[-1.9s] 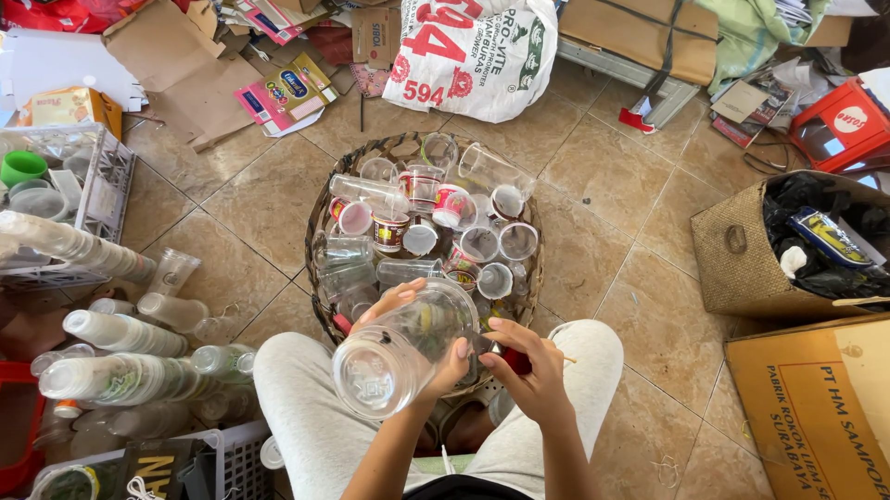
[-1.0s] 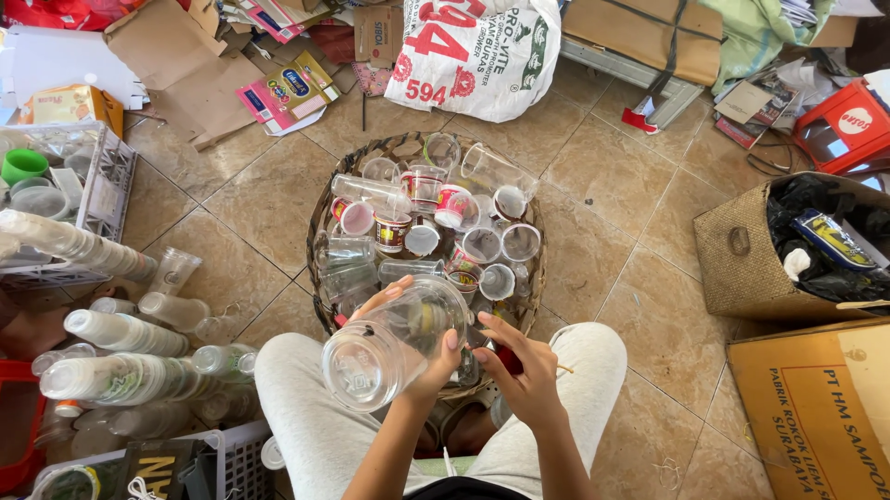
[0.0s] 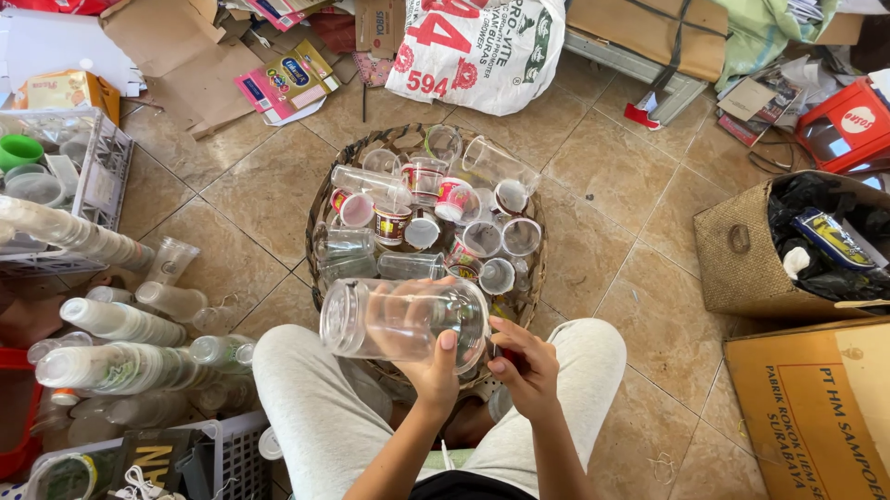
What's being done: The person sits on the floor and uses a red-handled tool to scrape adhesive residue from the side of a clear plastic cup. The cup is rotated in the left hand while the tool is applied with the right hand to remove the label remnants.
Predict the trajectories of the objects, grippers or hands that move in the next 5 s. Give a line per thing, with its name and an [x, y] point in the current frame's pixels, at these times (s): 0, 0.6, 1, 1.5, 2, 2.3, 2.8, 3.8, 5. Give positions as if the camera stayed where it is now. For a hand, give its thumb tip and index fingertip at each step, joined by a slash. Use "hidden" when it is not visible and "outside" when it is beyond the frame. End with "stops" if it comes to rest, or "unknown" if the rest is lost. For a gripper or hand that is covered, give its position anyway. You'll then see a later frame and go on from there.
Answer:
clear plastic cup: [403, 322] [401, 326] [398, 325] [397, 318] [393, 322] [377, 307] [379, 307] [427, 338] [399, 305]
red-handled cutter knife: [509, 357] [507, 354] [507, 350] [506, 342] [518, 334] [502, 356] [489, 352] [524, 343] [514, 334]
left hand: [451, 331]/[382, 284] [454, 333]/[383, 288] [450, 329]/[396, 284] [453, 324]/[424, 280] [449, 331]/[365, 283] [434, 311]/[366, 270] [431, 313]/[385, 272] [454, 357]/[419, 298] [448, 316]/[405, 273]
right hand: [487, 363]/[493, 321] [484, 357]/[487, 324] [479, 347]/[482, 320] [479, 335]/[481, 308] [504, 327]/[496, 294] [449, 341]/[453, 326] [456, 351]/[465, 353] [483, 334]/[495, 287] [478, 321]/[513, 292]

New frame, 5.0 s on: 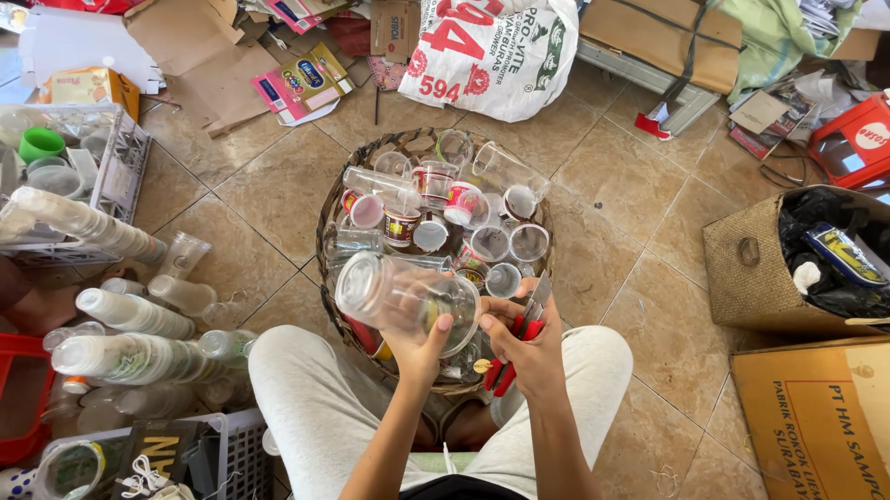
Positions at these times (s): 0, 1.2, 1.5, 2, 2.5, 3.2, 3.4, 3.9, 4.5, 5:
clear plastic cup: [409, 301] [418, 292] [422, 274] [397, 292] [388, 296] [376, 301] [373, 302] [369, 303] [373, 286] [376, 285]
red-handled cutter knife: [521, 333] [511, 318] [516, 313] [505, 318] [463, 347] [439, 355] [441, 362] [455, 356] [473, 355] [458, 357]
left hand: [457, 313]/[416, 270] [438, 286]/[412, 284] [441, 265]/[417, 263] [389, 286]/[401, 278] [380, 288]/[395, 282] [369, 293]/[388, 285] [366, 293]/[384, 284] [361, 297]/[377, 291] [353, 285]/[385, 268] [357, 288]/[389, 274]
right hand: [486, 320]/[521, 293] [482, 293]/[520, 303] [488, 282]/[531, 297] [464, 310]/[499, 291] [455, 354]/[456, 335] [416, 367]/[429, 340] [417, 374]/[424, 342] [429, 356]/[437, 333] [440, 356]/[457, 328] [435, 356]/[439, 334]

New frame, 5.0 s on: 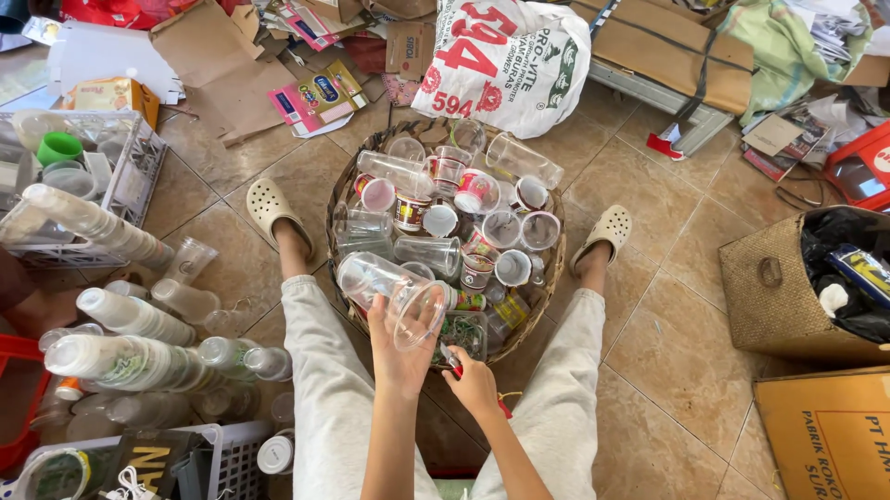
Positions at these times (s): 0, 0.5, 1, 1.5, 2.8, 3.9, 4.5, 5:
clear plastic cup: [392, 294] [416, 300] [412, 307] [433, 319] [455, 319] [453, 317] [453, 319] [461, 319]
red-handled cutter knife: [469, 376] [485, 389] [504, 347] [519, 385] [534, 381] [535, 377] [531, 379] [551, 381]
left hand: [373, 297]/[405, 285] [400, 300]/[428, 274] [370, 313]/[419, 278] [391, 308]/[444, 285] [422, 298]/[471, 297] [424, 293]/[467, 302] [426, 300]/[465, 303] [434, 298]/[472, 303]
right hand: [445, 375]/[450, 352] [453, 393]/[457, 382] [481, 339]/[487, 320] [481, 370]/[481, 362] [496, 364]/[506, 375] [494, 364]/[493, 363] [500, 375]/[507, 377] [515, 366]/[522, 375]

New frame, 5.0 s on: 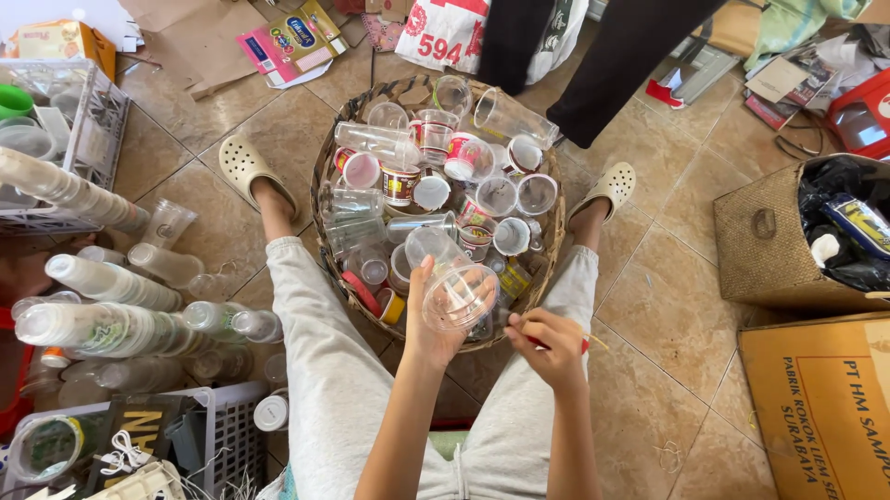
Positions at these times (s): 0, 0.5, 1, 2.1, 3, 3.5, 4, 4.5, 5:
clear plastic cup: [451, 278] [441, 278] [445, 273] [422, 273] [416, 273] [438, 276] [443, 278] stops
red-handled cutter knife: [542, 337] [545, 331] [543, 330] [490, 349] [497, 342] [514, 328] [523, 336] [527, 337] [530, 339]
left hand: [422, 256]/[462, 261] [414, 255]/[455, 261] [418, 254]/[458, 253] [386, 274]/[421, 231] [401, 276]/[416, 238] [416, 267]/[442, 246] [412, 271]/[454, 247] [416, 276]/[467, 250] [418, 273]/[467, 249]
right hand: [507, 323]/[513, 333] [512, 316]/[522, 329] [514, 313]/[523, 325] [459, 345]/[468, 354] [461, 331]/[474, 344] [491, 315]/[496, 323] [502, 329]/[500, 324] [504, 332]/[508, 330] [506, 330]/[510, 330]

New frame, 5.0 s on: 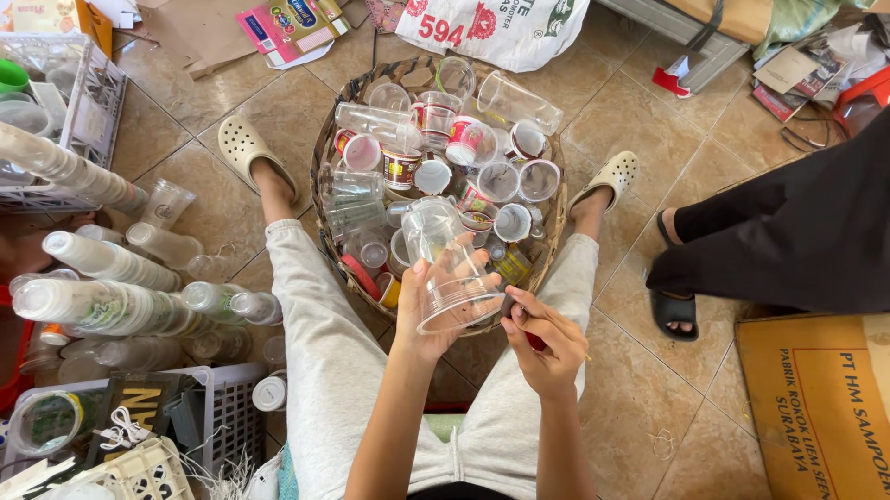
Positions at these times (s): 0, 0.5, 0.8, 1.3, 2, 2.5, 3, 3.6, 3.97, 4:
clear plastic cup: [449, 267] [449, 266] [450, 264] [438, 264] [432, 261] [414, 261] [402, 264] stops
red-handled cutter knife: [528, 328] [527, 328] [535, 322] [524, 330] [513, 323] [501, 323] [494, 323] [491, 325] [494, 318] [496, 317]
left hand: [416, 259]/[467, 237] [418, 257]/[466, 237] [419, 256]/[466, 236] [406, 257]/[457, 233] [401, 251]/[452, 231] [383, 250]/[435, 231] [367, 258]/[429, 232] [364, 258]/[422, 235] stops
right hand: [505, 319]/[508, 319] [503, 320]/[508, 320] [512, 312]/[517, 312] [495, 328]/[499, 326] [482, 320]/[485, 316] [469, 318]/[472, 318] [464, 317]/[467, 314] [460, 321]/[462, 316] [461, 313]/[463, 307] [464, 311]/[465, 306]

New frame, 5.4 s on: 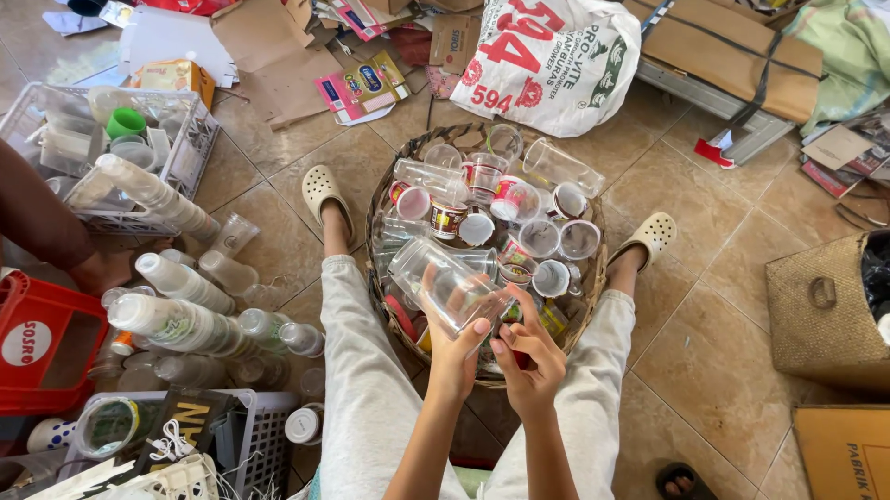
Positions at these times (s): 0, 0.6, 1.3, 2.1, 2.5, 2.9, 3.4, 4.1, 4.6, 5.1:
clear plastic cup: [448, 287] [452, 297] [439, 299] [412, 330] [413, 336] [402, 330] [439, 337] [451, 351] [468, 349] [469, 351]
red-handled cutter knife: [517, 347] [529, 348] [511, 348] [519, 360] [517, 360] [509, 358] [538, 359] [551, 353] [545, 372] [551, 377]
left hand: [485, 330]/[434, 265] [499, 334]/[433, 274] [479, 331]/[424, 278] [475, 361]/[437, 294] [475, 363]/[432, 297] [470, 360]/[435, 294] [503, 370]/[456, 300] [497, 371]/[413, 309] [513, 370]/[433, 301] [516, 398]/[472, 306]
right hand: [494, 341]/[506, 344] [507, 336]/[511, 338] [485, 342]/[485, 337] [490, 364]/[511, 369] [489, 372]/[507, 376] [483, 370]/[500, 374] [520, 365]/[526, 370] [526, 349]/[537, 359] [529, 342]/[546, 342] [535, 364]/[554, 345]

